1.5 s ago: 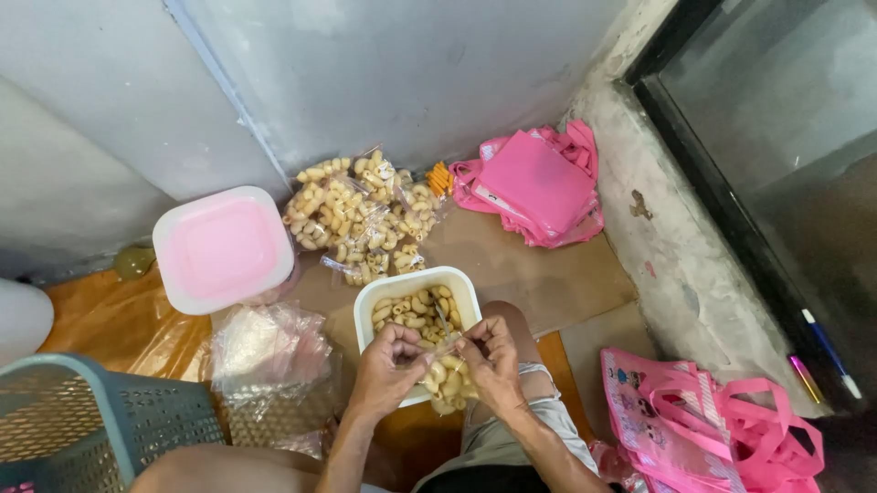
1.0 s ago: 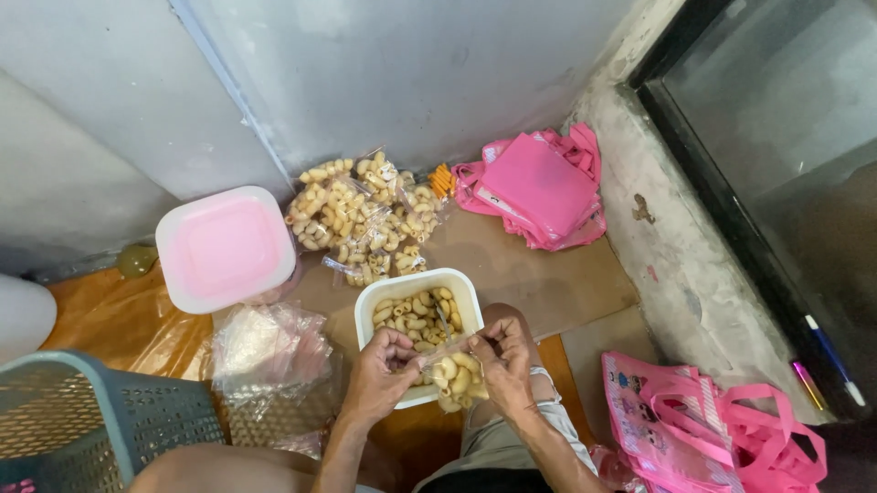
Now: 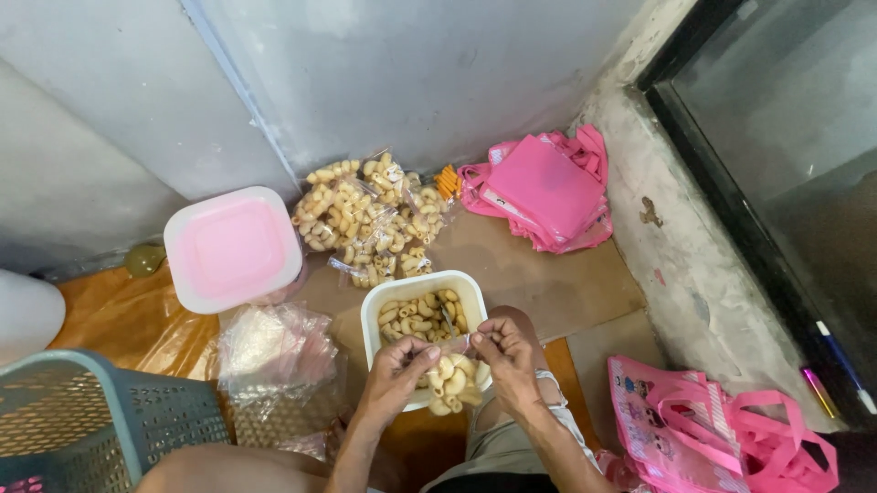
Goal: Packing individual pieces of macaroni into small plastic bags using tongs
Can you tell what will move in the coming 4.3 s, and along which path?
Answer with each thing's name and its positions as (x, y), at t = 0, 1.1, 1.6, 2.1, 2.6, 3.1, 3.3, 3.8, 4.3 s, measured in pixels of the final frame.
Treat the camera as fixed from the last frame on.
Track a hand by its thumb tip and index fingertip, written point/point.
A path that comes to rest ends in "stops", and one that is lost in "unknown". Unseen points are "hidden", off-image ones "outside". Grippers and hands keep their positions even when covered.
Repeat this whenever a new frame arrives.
metal tongs with black grips: (448, 316) (416, 354) (430, 338) (418, 333) (411, 315) (418, 317) (419, 323) (412, 316) (411, 317)
left hand: (436, 356)/(437, 358) (333, 330)/(335, 316) (175, 424)/(165, 401) (306, 471)/(275, 477) (281, 457)/(278, 478) (276, 462)/(275, 465) (275, 469)/(270, 476) (274, 464)/(256, 466) (288, 464)/(272, 463)
right hand: (476, 340)/(479, 331) (422, 360)/(434, 324) (440, 375)/(446, 348) (453, 372)/(431, 338) (440, 372)/(432, 335) (438, 364)/(433, 333) (442, 362)/(432, 334) (434, 362)/(431, 333) (430, 368)/(429, 336)

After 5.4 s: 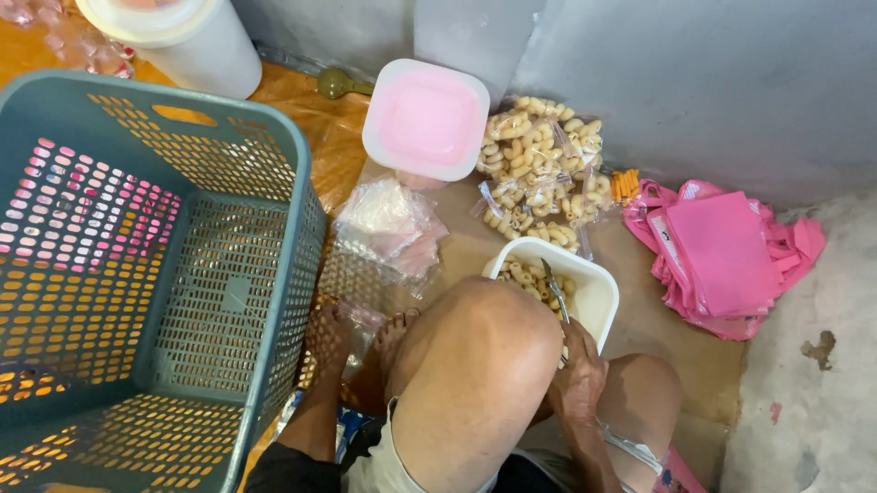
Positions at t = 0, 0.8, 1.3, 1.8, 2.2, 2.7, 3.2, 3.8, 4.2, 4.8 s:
metal tongs with black grips: (556, 296) (557, 305) (629, 340) (649, 361) (668, 382) (572, 386) (594, 402) (582, 393) (567, 357) (605, 358)
small clear zip plastic bag: hidden (357, 335) (410, 285) (631, 293) (682, 318) (563, 288) (539, 273) (574, 321) (555, 323) (488, 286)
left hand: (339, 310)/(337, 313) (349, 344)/(348, 335) (399, 283)/(394, 267) (606, 282)/(619, 237) (631, 328)/(601, 332) (541, 304)/(559, 300) (552, 306)/(543, 295) (570, 357)/(557, 342) (566, 357)/(557, 322) (491, 267)/(492, 270)
right hand: (543, 351)/(562, 324) (549, 353)/(562, 326) (593, 450)/(625, 419) unknown

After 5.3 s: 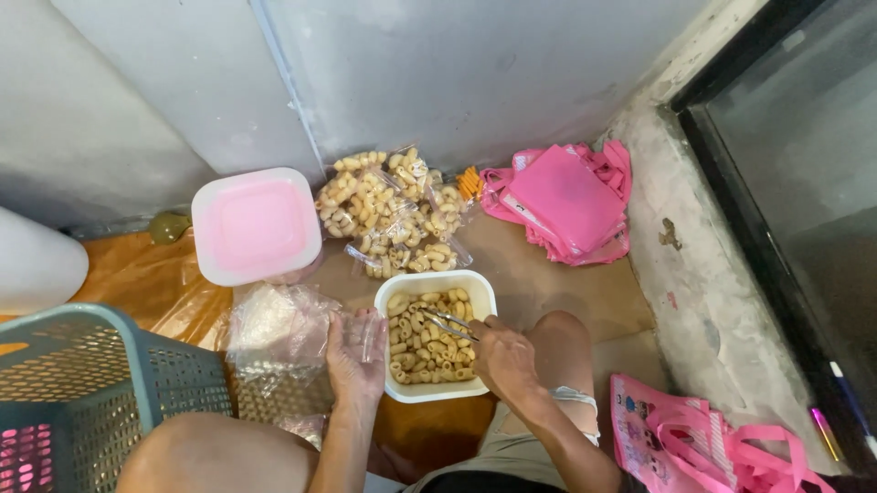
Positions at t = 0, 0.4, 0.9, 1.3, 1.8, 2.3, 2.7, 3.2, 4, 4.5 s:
metal tongs with black grips: (451, 325) (456, 331) (437, 324) (448, 354) (433, 352) (415, 351) (417, 363) (432, 355) (424, 359) (430, 353)
small clear zip plastic bag: (349, 333) (349, 329) (347, 328) (350, 328) (359, 313) (361, 324) (360, 325) (339, 324) (337, 322) (353, 326)
left hand: (329, 312)/(349, 314) (329, 309)/(350, 311) (331, 311)/(347, 314) (332, 309)/(357, 306) (360, 311)/(378, 296) (323, 332)/(367, 306) (333, 317)/(354, 299) (332, 315)/(340, 305) (329, 316)/(341, 309) (335, 319)/(356, 310)
right hand: (480, 352)/(471, 328) (476, 356)/(470, 328) (464, 356)/(456, 327) (487, 379)/(476, 349) (458, 383)/(451, 344) (448, 380)/(436, 347) (448, 396)/(445, 358) (468, 388)/(458, 348) (460, 367)/(448, 353) (469, 376)/(454, 345)

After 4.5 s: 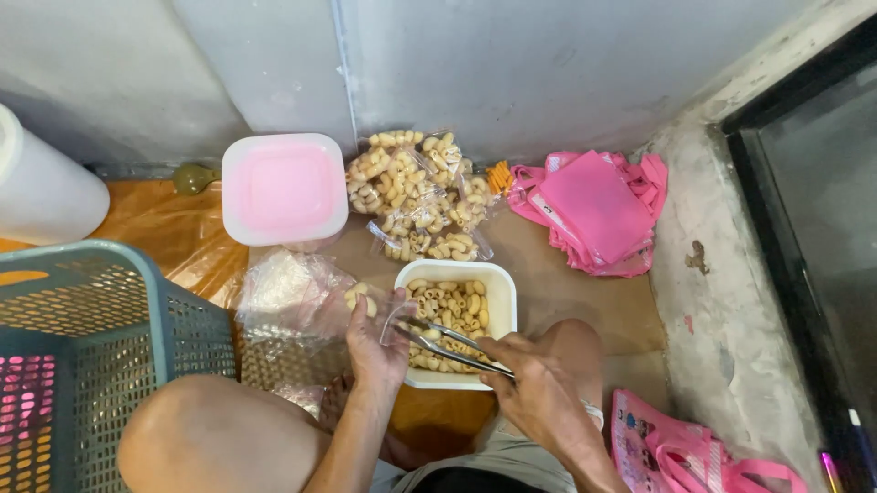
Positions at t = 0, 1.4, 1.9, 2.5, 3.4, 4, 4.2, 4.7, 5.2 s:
metal tongs with black grips: (454, 348) (446, 360) (479, 353) (447, 349) (437, 356) (433, 353) (432, 351) (433, 345) (477, 355)
left hand: (357, 299)/(377, 293) (353, 293)/(367, 296) (359, 298)/(375, 293) (376, 297)/(390, 281) (381, 303)/(394, 285) (377, 302)/(397, 284) (376, 300)/(399, 285) (379, 300)/(400, 286) (357, 297)/(375, 290)
right hand: (492, 377)/(480, 342) (482, 369)/(482, 362) (516, 379)/(501, 345) (469, 383)/(463, 343) (456, 385)/(453, 346) (447, 378)/(441, 343) (447, 378)/(443, 341) (452, 373)/(448, 338) (519, 379)/(504, 351)

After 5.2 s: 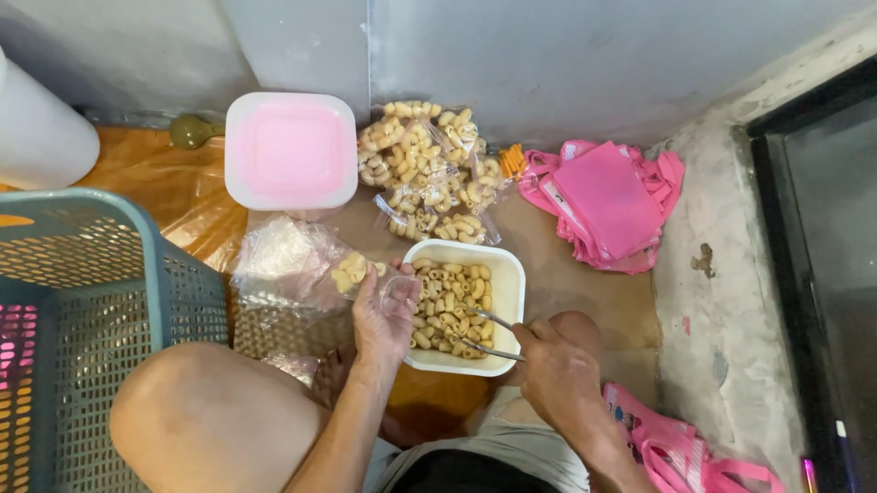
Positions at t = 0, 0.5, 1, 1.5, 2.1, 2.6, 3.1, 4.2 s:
metal tongs with black grips: (489, 336) (479, 320) (476, 329) (511, 292) (511, 322) (508, 332) (494, 325) (482, 322)
small clear zip plastic bag: (367, 279) (368, 275) (372, 278) (385, 275) (464, 282) (442, 267) (409, 267) (381, 268)
left hand: (370, 266)/(389, 261) (372, 262)/(387, 263) (365, 260)/(395, 259) (376, 256)/(402, 257) (415, 250)/(453, 246) (451, 262)/(474, 256) (419, 261)/(440, 252) (383, 254)/(406, 256)
right hand: (530, 363)/(517, 333) (498, 330)/(499, 335) (512, 334)/(507, 337) (548, 336)/(542, 293) (531, 368)/(544, 320) (532, 366)/(533, 330) (525, 370)/(529, 325) (513, 323)/(515, 331)

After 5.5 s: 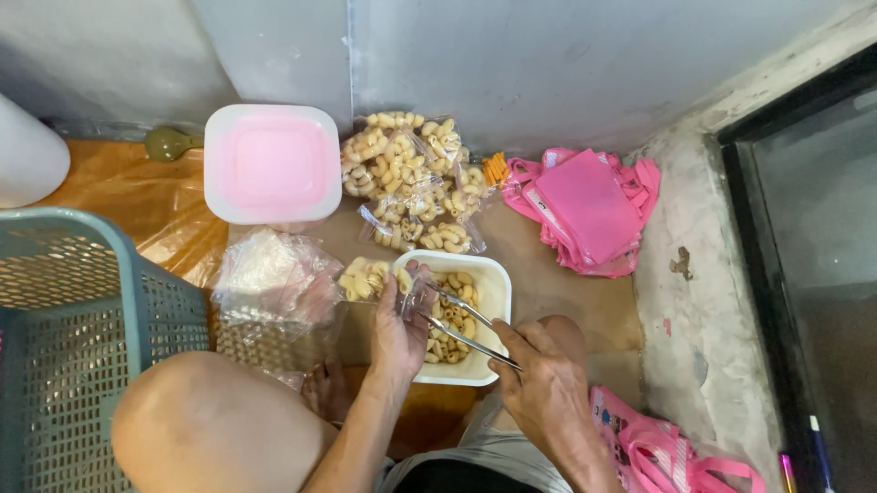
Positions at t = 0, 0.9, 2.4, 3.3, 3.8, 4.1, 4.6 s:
metal tongs with black grips: (470, 327) (478, 324) (458, 328) (473, 332) (464, 319) (457, 311) (471, 327)
small clear zip plastic bag: (378, 283) (374, 281) (365, 286) (357, 286) (357, 282) (353, 284) (365, 282)
left hand: (388, 275)/(410, 264) (375, 271)/(401, 262) (371, 278)/(401, 266) (380, 284)/(398, 274) (366, 277)/(388, 267) (355, 273)/(383, 268) (369, 279)/(403, 265)
right hand: (502, 364)/(499, 322) (507, 321)/(503, 328) (511, 370)/(493, 328) (506, 368)/(505, 339) (492, 345)/(485, 319) (480, 338)/(475, 313) (497, 370)/(495, 336)

